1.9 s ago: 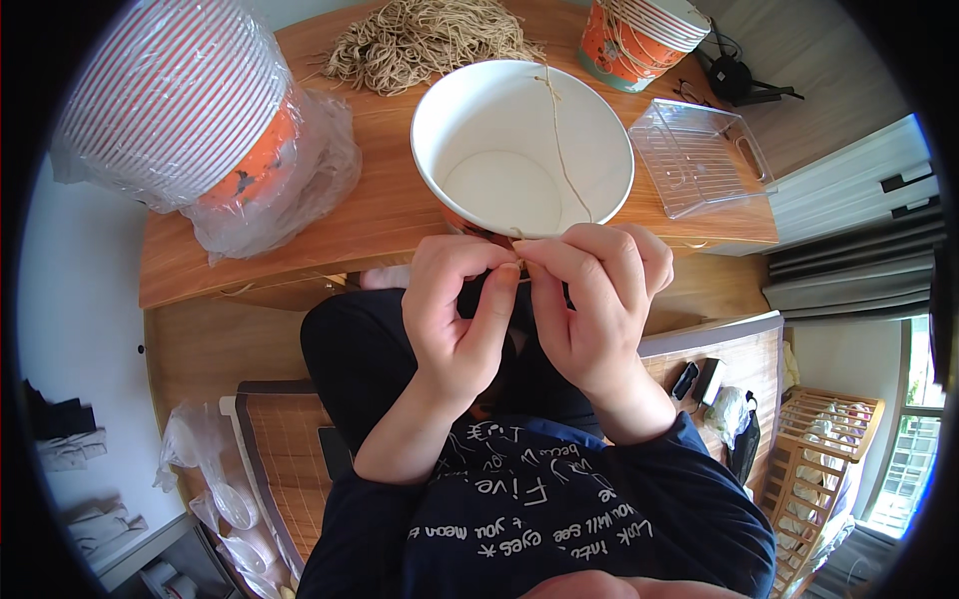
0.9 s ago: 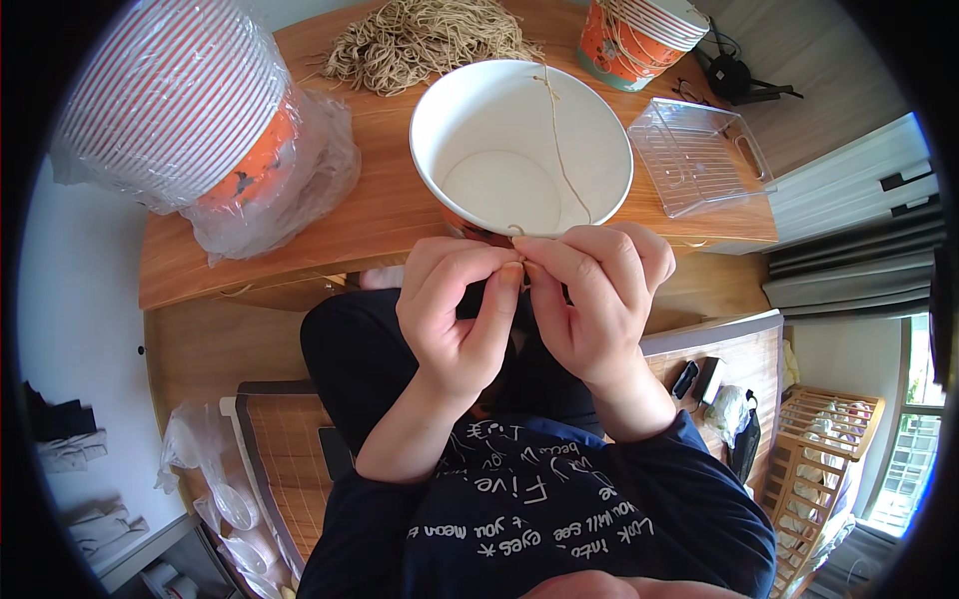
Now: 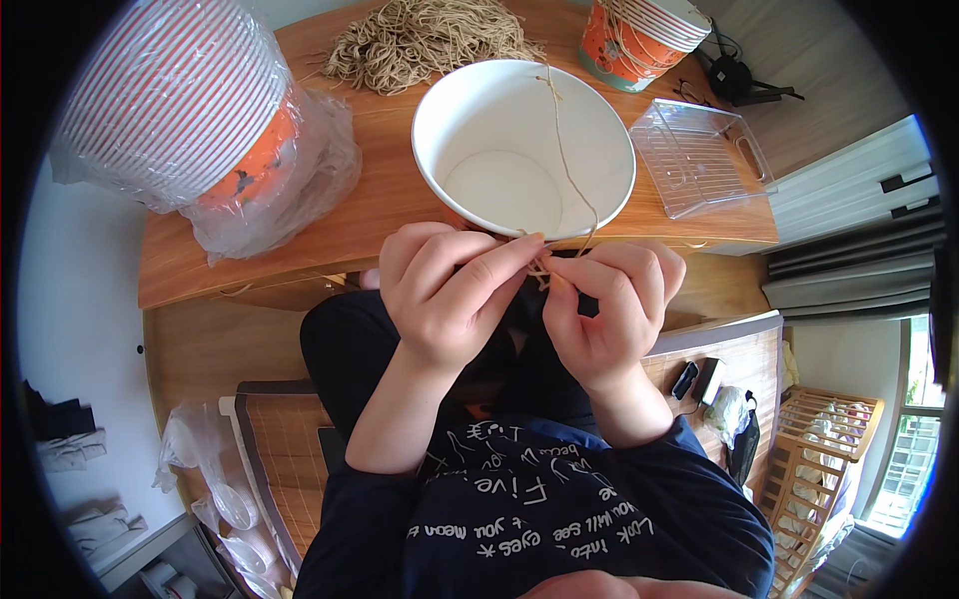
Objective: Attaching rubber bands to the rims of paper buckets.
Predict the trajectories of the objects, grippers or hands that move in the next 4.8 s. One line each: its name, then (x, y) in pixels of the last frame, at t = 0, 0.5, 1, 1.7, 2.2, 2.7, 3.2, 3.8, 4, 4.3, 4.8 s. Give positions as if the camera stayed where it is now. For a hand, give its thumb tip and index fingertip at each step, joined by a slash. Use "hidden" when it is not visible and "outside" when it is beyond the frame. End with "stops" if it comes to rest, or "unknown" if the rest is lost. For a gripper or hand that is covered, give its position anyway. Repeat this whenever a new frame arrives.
orange paper bucket: (523, 153) (522, 150) (523, 145) (522, 148) (522, 148) (531, 144) (524, 159) outside outside outside outside
tan rubber band: (568, 171) (571, 180) (570, 185) (574, 186) (577, 222) (612, 143) (567, 91) outside outside hidden hidden
left hand: (518, 253)/(532, 234) (527, 244)/(532, 233) (527, 236)/(527, 228) (531, 274)/(527, 274) (535, 254)/(531, 259) (507, 233)/(495, 241) (482, 270)/(482, 263) (333, 345)/(321, 335) (330, 343)/(319, 333) stops
right hand: (546, 273)/(551, 266) (539, 290)/(542, 284) (543, 294)/(543, 287) (545, 293)/(548, 265) (558, 316)/(575, 310) (606, 246)/(626, 242) (614, 137)/(617, 159) outside/(743, 9) outside/(731, 3) (703, 4)/(705, 29) outside/(687, 34)

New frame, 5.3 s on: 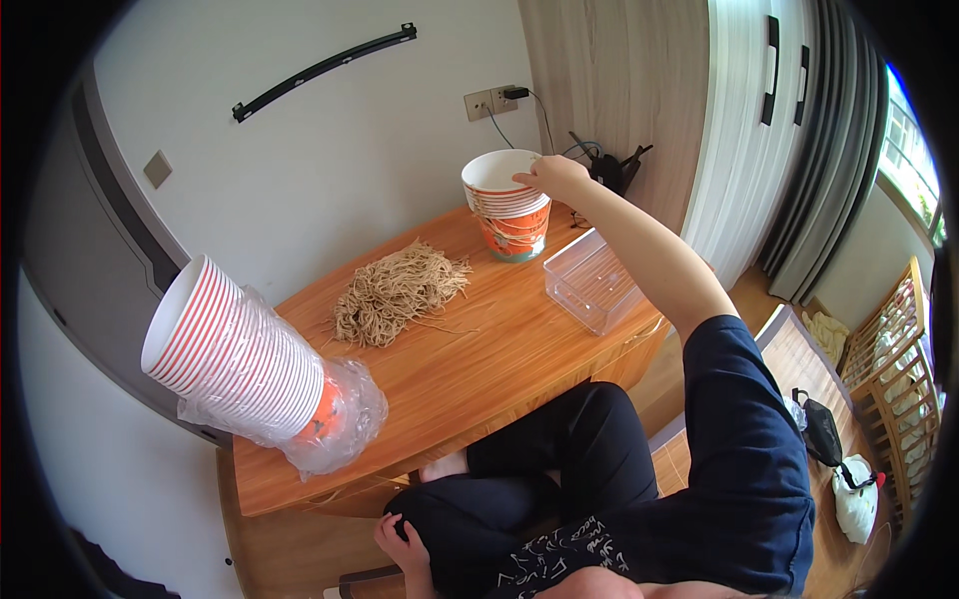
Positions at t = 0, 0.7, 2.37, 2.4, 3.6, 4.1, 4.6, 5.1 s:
orange paper bucket: (174, 313) (174, 313) (100, 237) (95, 236) (449, 366) stops
tan rubber band: hidden hidden (471, 389) (476, 398) (606, 511) (590, 503) (514, 499) (470, 510)
left hand: (407, 523)/(398, 518) (348, 519)/(336, 510) (125, 289)/(115, 279) (124, 294)/(111, 286) (379, 388)/(387, 383) (427, 443)/(422, 425) (484, 486)/(478, 490) (448, 462)/(409, 448)
right hand: (512, 177)/(540, 186) (550, 183)/(547, 182) (558, 438)/(564, 429) (583, 450)/(586, 439) (614, 498)/(605, 502) (564, 496)/(557, 490) (485, 477)/(478, 457) (462, 418)/(452, 411)

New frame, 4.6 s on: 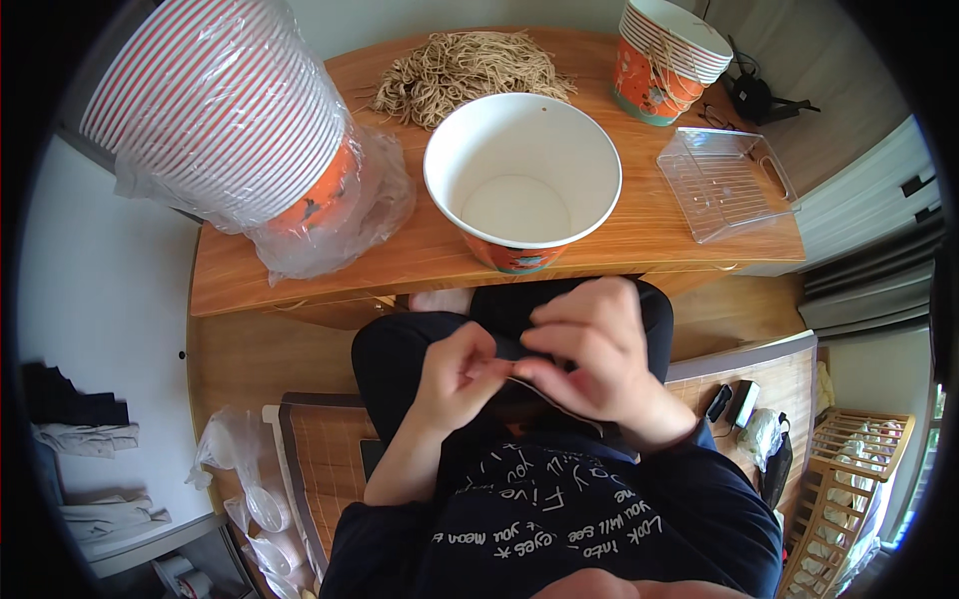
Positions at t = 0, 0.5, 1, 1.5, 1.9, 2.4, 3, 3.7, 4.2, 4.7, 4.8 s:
tan rubber band: (542, 397) (474, 385) (485, 279) (485, 391) (488, 391) (485, 382) (514, 343) (531, 356) (542, 366) (528, 330) (514, 293)
left hand: (504, 360)/(490, 359) (469, 310)/(422, 273) (533, 282)/(430, 221) (527, 284)/(439, 217) (529, 288)/(441, 221) (517, 283)/(422, 225) (498, 328)/(481, 275) (515, 333)/(518, 304) (540, 362)/(541, 360) (522, 334)/(522, 337) (504, 305)/(502, 313)
right hand: (523, 356)/(534, 330) (524, 262)/(516, 247) (534, 274)/(523, 260) (532, 283)/(536, 273) (535, 282)/(542, 272) (678, 204)/(680, 194) (704, 246)/(699, 233) (541, 368)/(552, 352) (542, 369)/(555, 351) (651, 458)/(662, 408) (839, 531)/(802, 541)

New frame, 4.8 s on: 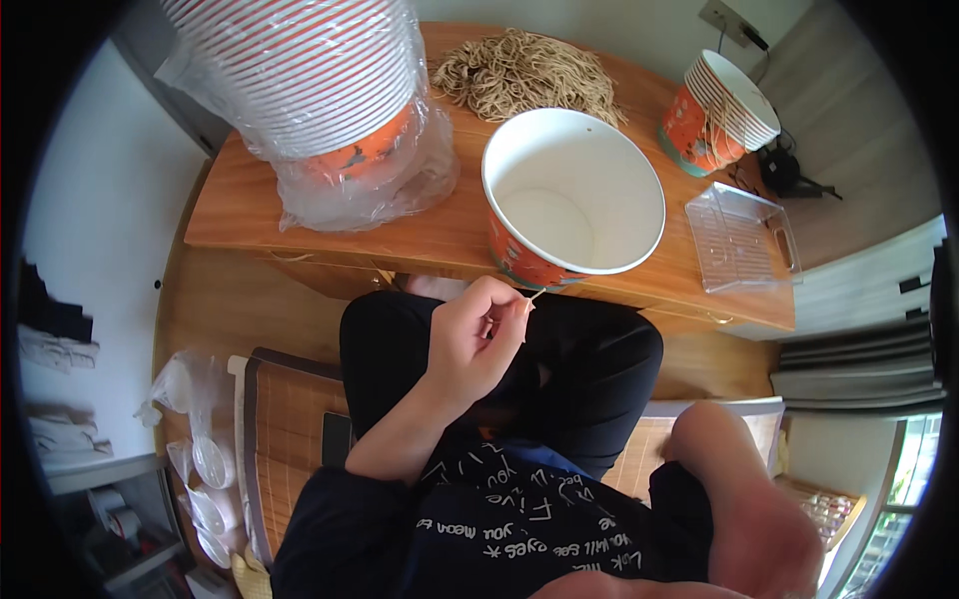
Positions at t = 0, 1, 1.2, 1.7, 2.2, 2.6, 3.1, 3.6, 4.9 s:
tan rubber band: (536, 295) (543, 273) (537, 262) (544, 256) (533, 319) (530, 283) (564, 314) (542, 314) (543, 296)
left hand: (524, 305)/(520, 312) (544, 283)/(527, 296) (535, 277)/(519, 294) (533, 271)/(521, 282) (520, 297)/(538, 290) (525, 287)/(538, 291) (545, 301)/(547, 301) (538, 306)/(546, 294) (541, 311)/(541, 293)
right hand: (799, 566)/(767, 570) (796, 564)/(812, 540) (606, 243)/(619, 227) (567, 255)/(565, 250) (554, 326)/(555, 308) (504, 331)/(540, 309) (564, 350)/(556, 350) (527, 356)/(527, 353) (563, 312)/(570, 309)

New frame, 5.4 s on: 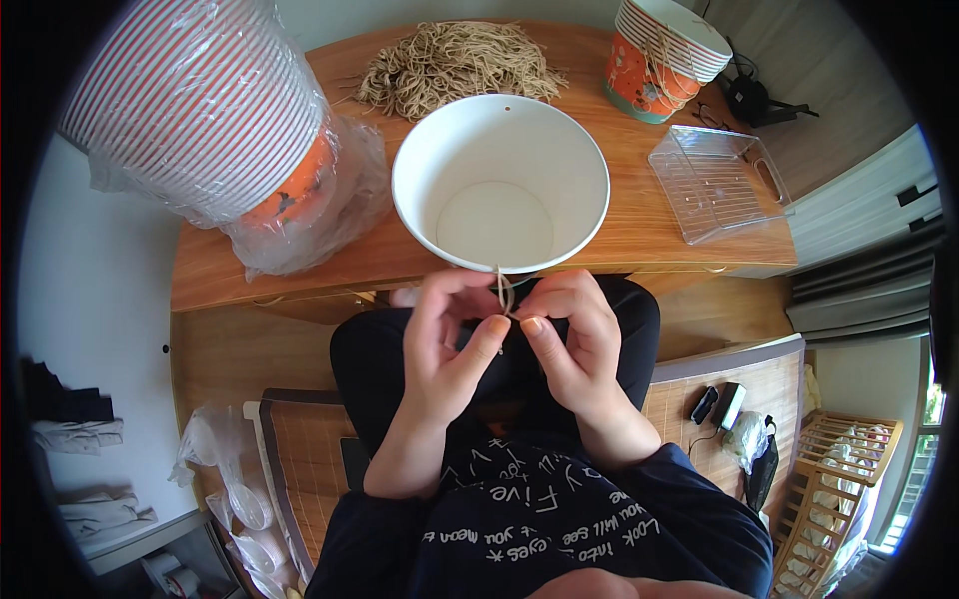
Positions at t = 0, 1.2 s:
tan rubber band: (505, 297) (482, 292)
left hand: (501, 325)/(482, 286) outside
right hand: (516, 322)/(524, 315) (501, 312)/(501, 313)

